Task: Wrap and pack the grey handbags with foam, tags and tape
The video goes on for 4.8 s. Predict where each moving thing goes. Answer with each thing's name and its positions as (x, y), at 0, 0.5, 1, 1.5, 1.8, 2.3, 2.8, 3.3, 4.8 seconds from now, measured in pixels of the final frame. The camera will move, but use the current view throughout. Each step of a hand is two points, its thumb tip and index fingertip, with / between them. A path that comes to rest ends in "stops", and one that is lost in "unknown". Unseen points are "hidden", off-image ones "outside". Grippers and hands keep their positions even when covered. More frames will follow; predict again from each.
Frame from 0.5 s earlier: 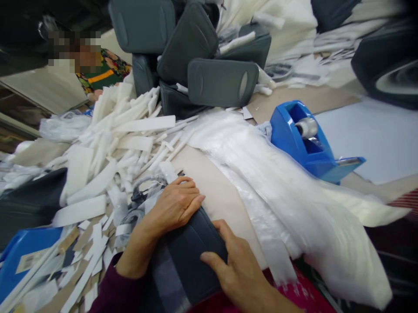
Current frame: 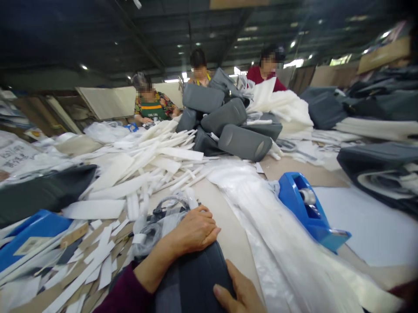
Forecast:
grey handbag with taped band: (186, 278) (164, 266) (166, 242) (185, 285) (187, 279) (183, 290) (188, 283) (188, 286) (189, 290)
white foam strip: hidden hidden hidden (224, 165) (260, 238) (242, 276) (231, 266) (234, 262) hidden
left hand: (220, 230)/(210, 238) (218, 235)/(207, 239) (222, 229)/(210, 233) (215, 227)/(206, 237) (217, 222)/(210, 236) (214, 220)/(212, 235) (217, 222)/(217, 230) (218, 228)/(221, 232) (222, 230)/(217, 238)
right hand: (213, 288)/(210, 266) (202, 202)/(198, 200) (182, 152)/(177, 144) (227, 171)/(221, 169) (240, 203)/(241, 197) (221, 233)/(220, 232) (215, 229)/(209, 228) (246, 275)/(241, 283) (224, 253)/(221, 250)

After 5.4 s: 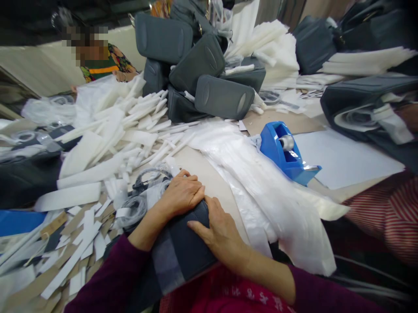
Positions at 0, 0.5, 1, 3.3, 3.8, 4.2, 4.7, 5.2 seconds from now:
grey handbag with taped band: (176, 248) (144, 279) outside (154, 227) (156, 224) (149, 246) (146, 262) (122, 286)
white foam strip: hidden hidden hidden hidden hidden (88, 195) (75, 195) outside
right hand: (191, 220)/(200, 198) (179, 207)/(162, 184) (54, 265)/(28, 261) (129, 251)/(140, 242) (117, 258)/(134, 245) (118, 258)/(131, 252) (112, 261)/(130, 254) (92, 262)/(110, 264)

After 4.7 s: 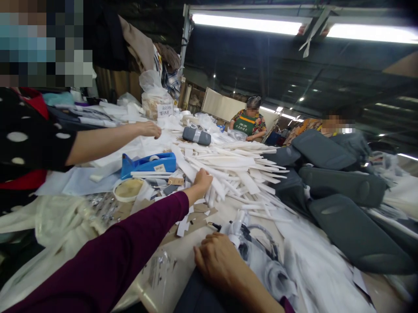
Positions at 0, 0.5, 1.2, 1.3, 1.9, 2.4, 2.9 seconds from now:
grey handbag with taped band: (212, 291) (215, 299) (215, 310) (216, 312) (215, 309) (211, 300) (219, 304)
white foam strip: (214, 184) (155, 285) outside (185, 309) (182, 280) (206, 257) (200, 266)
left hand: (212, 177)/(209, 174) (180, 241)/(188, 232) (199, 271)/(212, 247) (203, 268)/(216, 245) (162, 296)/(182, 295) (200, 276)/(201, 271) (197, 283)/(200, 272)
right hand: (196, 251)/(202, 261) (210, 246)/(216, 265) (210, 250)/(214, 269) (210, 250)/(215, 270) (202, 248)/(212, 266) (205, 244)/(207, 255) (200, 250)/(213, 263)

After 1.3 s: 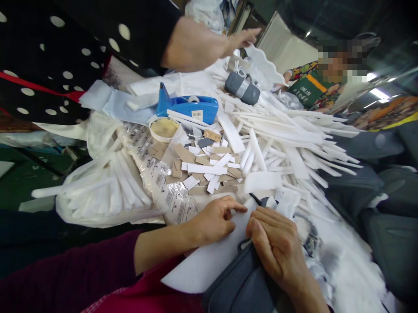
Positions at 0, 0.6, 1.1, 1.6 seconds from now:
grey handbag with taped band: (251, 285) (246, 277) (247, 270) (250, 272)
white foam strip: (209, 256) (213, 235) (239, 224) (231, 229)
left hand: (232, 230)/(249, 214) (194, 244)/(214, 251) (231, 239)/(233, 234) (231, 248)/(233, 236)
right hand: (254, 223)/(254, 244) (239, 214)/(247, 236) (248, 214)/(247, 226) (239, 217)/(251, 235)

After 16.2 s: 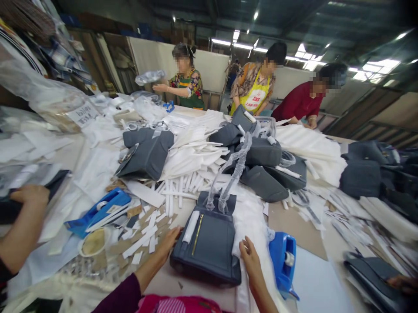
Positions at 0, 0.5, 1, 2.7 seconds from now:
left hand: (178, 225)/(183, 229) (197, 206)/(197, 206) (199, 212)/(199, 202) unknown
right hand: (240, 241)/(243, 235) (231, 202)/(230, 192) (232, 203)/(228, 191) (180, 135)/(179, 131)

